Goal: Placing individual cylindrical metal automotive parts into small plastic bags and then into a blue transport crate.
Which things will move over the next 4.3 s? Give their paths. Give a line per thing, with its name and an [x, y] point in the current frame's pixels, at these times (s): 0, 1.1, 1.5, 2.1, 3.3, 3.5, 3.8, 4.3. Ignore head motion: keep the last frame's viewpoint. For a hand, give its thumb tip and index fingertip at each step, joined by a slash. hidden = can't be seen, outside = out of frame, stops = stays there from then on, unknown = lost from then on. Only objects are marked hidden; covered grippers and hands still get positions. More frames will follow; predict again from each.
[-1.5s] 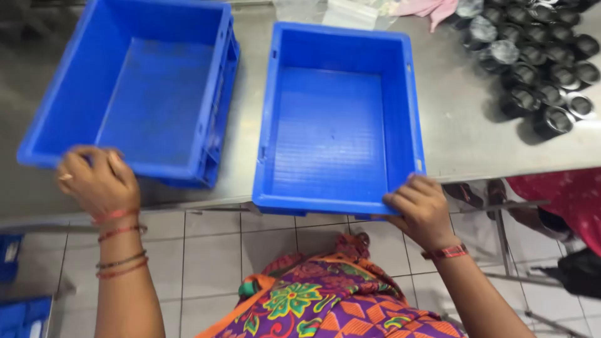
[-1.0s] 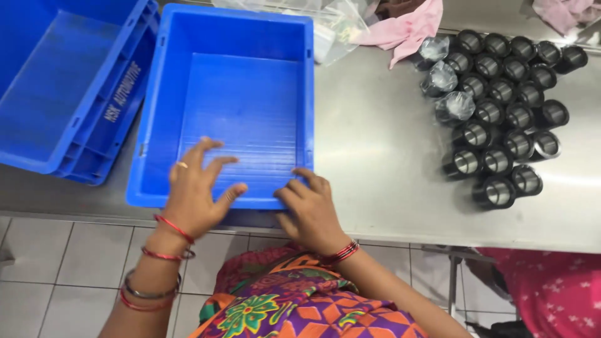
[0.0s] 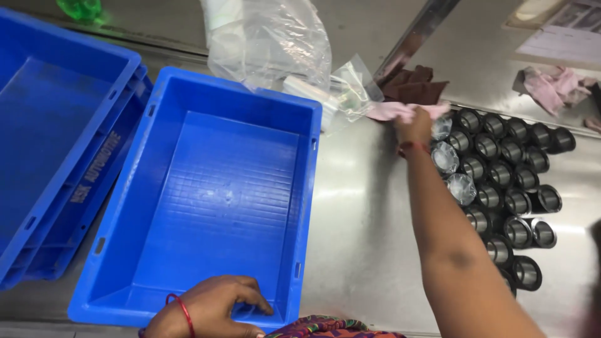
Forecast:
blue plastic crate: [208, 202] [223, 212] [228, 216] [248, 217] [247, 221] [245, 216] [235, 212] [294, 230]
pink and brown wiping cloths: [404, 108] [213, 247] [238, 169] [232, 196] [331, 178] [388, 210] [344, 170] [449, 120]
left hand: [258, 337]/[269, 314] [150, 278]/[117, 242] [146, 286]/[133, 252] [153, 275]/[153, 263] [167, 285]/[157, 254] [162, 284]/[157, 251] [156, 280]/[145, 253] [276, 317]/[272, 309]
right hand: [408, 116]/[411, 120] [198, 262]/[178, 230] [222, 159]/[218, 132] [228, 183]/[217, 172] [360, 188]/[354, 179] [417, 198]/[411, 191] [371, 169]/[375, 151] [470, 111]/[467, 111]

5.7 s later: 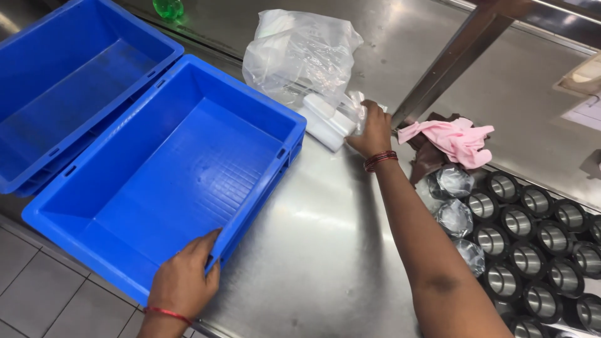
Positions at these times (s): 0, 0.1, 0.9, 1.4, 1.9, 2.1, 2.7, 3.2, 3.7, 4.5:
stack of small clear plastic bags: [329, 120] [325, 120] [326, 118] [395, 140] [418, 269] [423, 283] [363, 308] [389, 326] [365, 335] [354, 329]
left hand: [216, 260]/[218, 230] [217, 258]/[219, 228] [224, 261]/[218, 229] [337, 274]/[313, 215] [329, 296]/[359, 277] [346, 315]/[361, 291] [336, 276]/[348, 278] [390, 333]/[403, 303] [406, 321]/[454, 294] [332, 333]/[330, 285]
right hand: [349, 139]/[364, 103] [344, 139]/[355, 95] [343, 120]/[345, 102] [422, 158]/[425, 141] [437, 299]/[428, 280] [439, 314]/[433, 291] [389, 329]/[388, 307] outside/[428, 310] [388, 333]/[387, 311] [375, 327]/[380, 299]

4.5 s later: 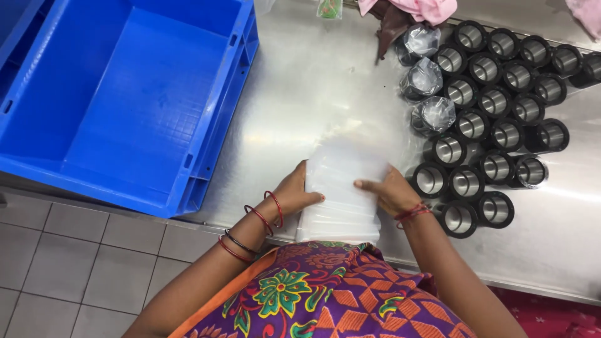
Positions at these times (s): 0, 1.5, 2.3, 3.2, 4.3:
stack of small clear plastic bags: [342, 192] [357, 171] [316, 192] stops
black cylindrical metal part: [429, 179] [429, 179] [421, 182] [379, 195] [399, 175]
small clear plastic bag: hidden hidden [373, 200] [397, 201] [402, 176]
left hand: [322, 196]/[313, 162] [300, 169]/[314, 164] [382, 233]/[380, 229] [403, 203]/[412, 197] [381, 191]/[386, 161]
right hand: [356, 180]/[359, 161] [373, 143]/[364, 128] [429, 213]/[426, 169] [414, 200]/[411, 195] [397, 180]/[406, 169]

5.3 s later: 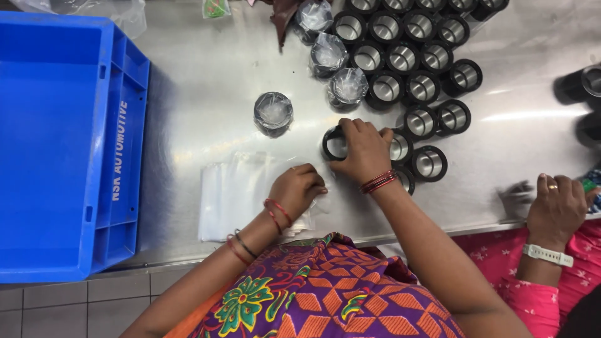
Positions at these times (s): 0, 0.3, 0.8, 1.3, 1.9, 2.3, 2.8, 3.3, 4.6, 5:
black cylindrical metal part: [338, 144] [349, 178] [309, 182] [327, 174] [326, 181] [329, 183] [337, 183] [336, 176] [309, 137] [309, 137]
black cylindrical metal part: [403, 179] [403, 179] [403, 179] [403, 179] [403, 179] [403, 179] [403, 179] [403, 179] [402, 187] [374, 198]
small clear plastic bag: [315, 188] [316, 185] [322, 194] [328, 173] [326, 181] [329, 183] [336, 183] [337, 177] [309, 135] [309, 135]
left hand: [325, 190]/[320, 187] [319, 188]/[315, 181] [324, 179]/[321, 173] [313, 175]/[315, 165] [312, 189]/[315, 166] [320, 195]/[316, 171] [327, 201]/[320, 173] [327, 193]/[316, 168] [321, 216]/[325, 214] [318, 211]/[324, 206]
right hand: [332, 166]/[345, 123] [348, 198]/[345, 163] [316, 200]/[316, 167] [327, 196]/[331, 169] [329, 181]/[335, 175] [327, 183]/[338, 176] [329, 183]/[340, 175] [333, 185]/[340, 171] [371, 196]/[422, 178] [373, 217]/[393, 172]

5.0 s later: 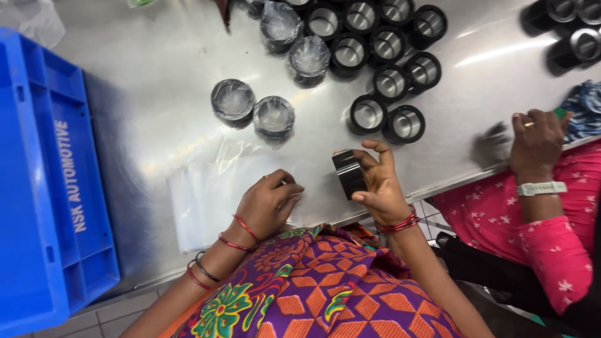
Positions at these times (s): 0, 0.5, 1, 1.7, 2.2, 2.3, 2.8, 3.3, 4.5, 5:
black cylindrical metal part: [349, 174] [324, 180] [310, 176] [319, 175] [332, 174] [334, 175] [351, 184] [310, 181] [328, 143] [256, 107]
small clear plastic bag: hidden hidden hidden hidden [294, 184] [296, 190] [313, 186] [333, 179] [328, 142] [256, 105]
left hand: [296, 198]/[301, 192] [294, 176]/[305, 159] [310, 205]/[282, 135] [301, 209]/[293, 139] [300, 210]/[301, 203] [304, 203]/[302, 195] [309, 182]/[309, 176] [327, 188]/[326, 185] [271, 189]/[271, 170] [287, 213]/[289, 208]
right hand: [351, 194]/[365, 141] [324, 215]/[335, 139] [308, 213]/[315, 142] [317, 207]/[322, 151] [326, 205]/[340, 153] [328, 207]/[344, 156] [354, 205]/[356, 160] [353, 174]/[346, 163] [330, 154]/[333, 142] [271, 130]/[267, 106]

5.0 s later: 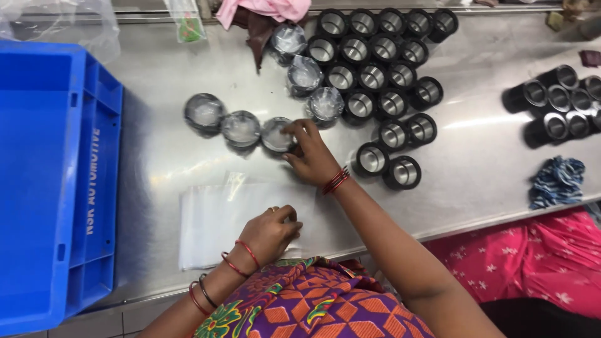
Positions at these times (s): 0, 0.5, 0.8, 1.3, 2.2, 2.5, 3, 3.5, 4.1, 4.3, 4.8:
black cylindrical metal part: [371, 160] [369, 167] [375, 209] [377, 208] [362, 205] [355, 206] [357, 207] [335, 196] [333, 190] [339, 191] [336, 151]
small clear plastic bag: hidden [305, 200] [316, 201] [317, 200] [319, 201] [318, 204] [321, 201] [349, 203] [339, 202] [338, 197] [336, 149]
left hand: [296, 235]/[298, 230] [312, 201]/[311, 203] [323, 213]/[323, 206] [327, 215]/[324, 209] [321, 204]/[323, 204] [328, 211]/[327, 204] [325, 200]/[324, 196] [350, 199]/[349, 195] [325, 198]/[332, 168] [326, 191]/[330, 181] [308, 226]/[311, 224]
right hand: [291, 157]/[291, 135] [362, 192]/[368, 151] [359, 226]/[380, 187] [355, 222]/[384, 185] [368, 231]/[356, 181] [354, 237]/[352, 181] [355, 235]/[360, 183] [364, 199]/[357, 186] [331, 198]/[345, 187] [339, 217]/[342, 185] [354, 184]/[372, 157]

